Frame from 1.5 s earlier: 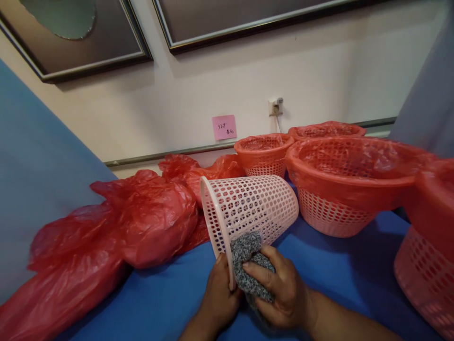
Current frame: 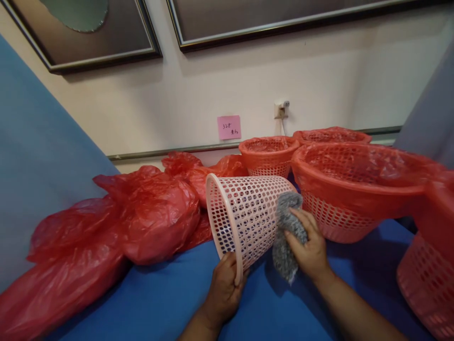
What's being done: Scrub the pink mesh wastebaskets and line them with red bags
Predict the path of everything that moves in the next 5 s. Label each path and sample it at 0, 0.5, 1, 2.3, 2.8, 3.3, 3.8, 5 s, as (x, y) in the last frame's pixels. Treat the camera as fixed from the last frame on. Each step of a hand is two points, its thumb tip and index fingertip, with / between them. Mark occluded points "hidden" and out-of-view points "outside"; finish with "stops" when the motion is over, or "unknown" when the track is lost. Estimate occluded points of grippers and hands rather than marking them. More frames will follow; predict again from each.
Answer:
gray knitted scrubbing cloth: (288, 235) (295, 225) (260, 271) (289, 233) (298, 223) (262, 263) (297, 226) (272, 250)
left hand: (249, 272)/(256, 256) (249, 269)/(256, 255) (254, 277)/(258, 257) (250, 275)/(258, 256) (251, 275)/(258, 259) (254, 285)/(255, 258) (250, 279)/(256, 259) (252, 282)/(260, 260)
right hand: (289, 231)/(290, 212) (294, 221)/(295, 205) (269, 297)/(251, 275) (289, 231)/(290, 210) (297, 216)/(299, 200) (269, 295)/(257, 268) (296, 222)/(297, 203) (281, 260)/(273, 234)

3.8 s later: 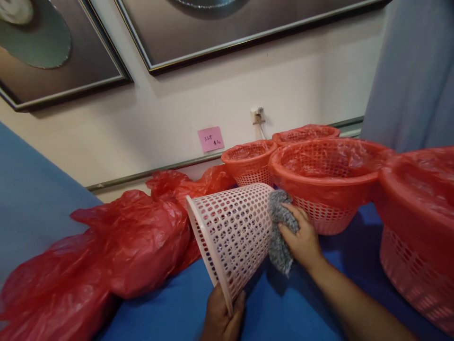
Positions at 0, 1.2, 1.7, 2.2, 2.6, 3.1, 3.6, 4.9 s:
gray knitted scrubbing cloth: (282, 230) (257, 261) (251, 277) (276, 237) (248, 282) (281, 229) (271, 243) (285, 227)
left hand: (243, 295)/(247, 272) (246, 296)/(252, 272) (253, 301)/(254, 280) (242, 291)/(247, 269) (246, 301)/(253, 280) (242, 296)/(246, 277) (245, 299)/(249, 277) (240, 301)/(242, 281)
right hand: (280, 227)/(279, 208) (268, 269)/(256, 244) (264, 304)/(248, 277) (276, 235)/(274, 213) (261, 305)/(245, 278) (280, 223)/(279, 204) (272, 242)/(266, 219) (283, 220)/(282, 202)

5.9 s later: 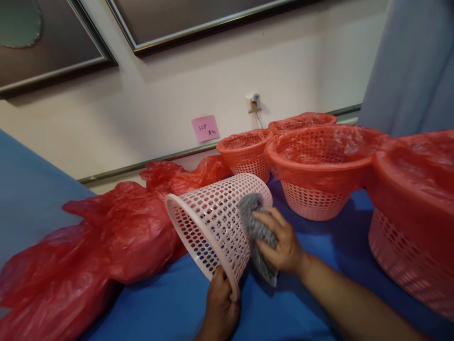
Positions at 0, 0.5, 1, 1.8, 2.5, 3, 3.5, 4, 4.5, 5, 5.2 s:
pink mesh wastebasket: (219, 225) (223, 224) (211, 231) (216, 222) (216, 221) (218, 220) (218, 223) (220, 224) (222, 223) (221, 229) (218, 227)
gray knitted scrubbing cloth: (258, 236) (239, 265) (255, 243) (248, 264) (269, 220) (249, 246) (244, 253) (271, 220) (259, 235) (232, 285) (250, 247)
left hand: (239, 281)/(245, 262) (236, 282)/(237, 262) (240, 289)/(245, 266) (238, 281)/(247, 270) (229, 272)/(231, 256) (231, 275)/(232, 255) (234, 279)/(236, 257) (233, 277)/(237, 257) (233, 280)/(239, 258) (239, 291)/(236, 268) (230, 280)/(236, 267)
right hand: (262, 240)/(255, 215) (256, 280)/(239, 258) (259, 250)/(250, 223) (258, 278)/(244, 248) (268, 215)/(267, 197) (254, 251)/(246, 228) (251, 268)/(238, 243) (270, 214)/(270, 196) (260, 237)/(255, 214) (251, 309)/(226, 291) (257, 256)/(247, 232)

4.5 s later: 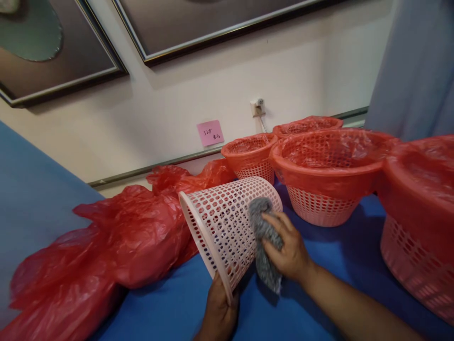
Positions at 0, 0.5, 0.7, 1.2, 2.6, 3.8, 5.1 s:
gray knitted scrubbing cloth: (265, 241) (239, 292) (256, 252) (246, 271) (255, 261) (250, 279) (250, 254)
left hand: (239, 287)/(245, 263) (246, 299)/(242, 274) (237, 286)/(243, 273) (240, 298)/(249, 272) (239, 289)/(248, 271) (240, 290)/(249, 274) (237, 289)/(247, 275)
right hand: (267, 242)/(261, 218) (258, 318)/(233, 298) (264, 262)/(253, 236) (259, 289)/(243, 263) (264, 275)/(249, 249) (264, 290)/(249, 264) (262, 272)/(248, 253)

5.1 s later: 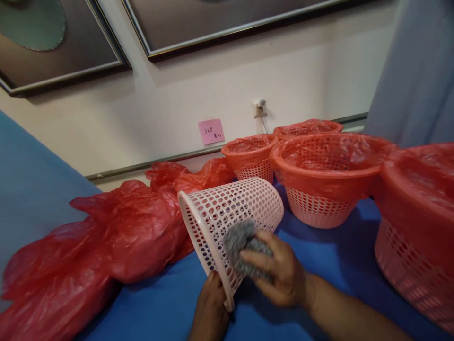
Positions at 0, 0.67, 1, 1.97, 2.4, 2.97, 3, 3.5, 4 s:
gray knitted scrubbing cloth: (247, 252) (275, 231) (256, 252) (246, 270) (275, 228) (240, 273) (247, 263) (247, 273) (270, 233)
left hand: (232, 287)/(243, 274) (238, 287)/(240, 269) (243, 293)/(249, 270) (247, 291)/(248, 277) unknown
right hand: (258, 270)/(245, 250) (275, 225)/(272, 206) (262, 265)/(253, 240) (260, 298)/(243, 275) (275, 220)/(273, 204) (255, 291)/(240, 268) (257, 275)/(246, 251) (256, 298)/(242, 267) (271, 229)/(268, 210)

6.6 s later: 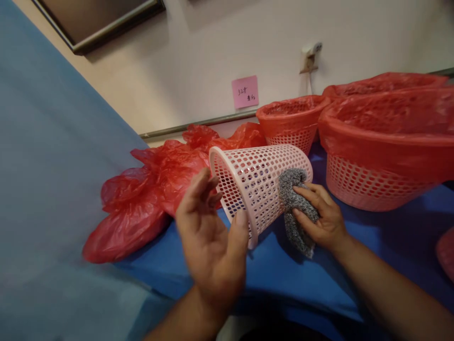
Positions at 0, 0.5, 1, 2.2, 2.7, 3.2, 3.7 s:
pink mesh wastebasket: (257, 188) (260, 180) (261, 181) (261, 175) (251, 179) (258, 178) hidden
gray knitted scrubbing cloth: (297, 208) (294, 204) (316, 191) (295, 201) (281, 212) (291, 202) (277, 218)
left hand: (245, 210)/(213, 180) (270, 229)/(277, 215) (263, 231)/(270, 216) (261, 225)/(265, 211) (257, 234)/(268, 220) (267, 224)/(265, 214) unknown
right hand: (296, 210)/(294, 189) (295, 217)/(290, 195) (315, 184)/(318, 166) (296, 204)/(295, 183) (287, 229)/(283, 203) (293, 211)/(290, 188) (283, 239)/(276, 214)

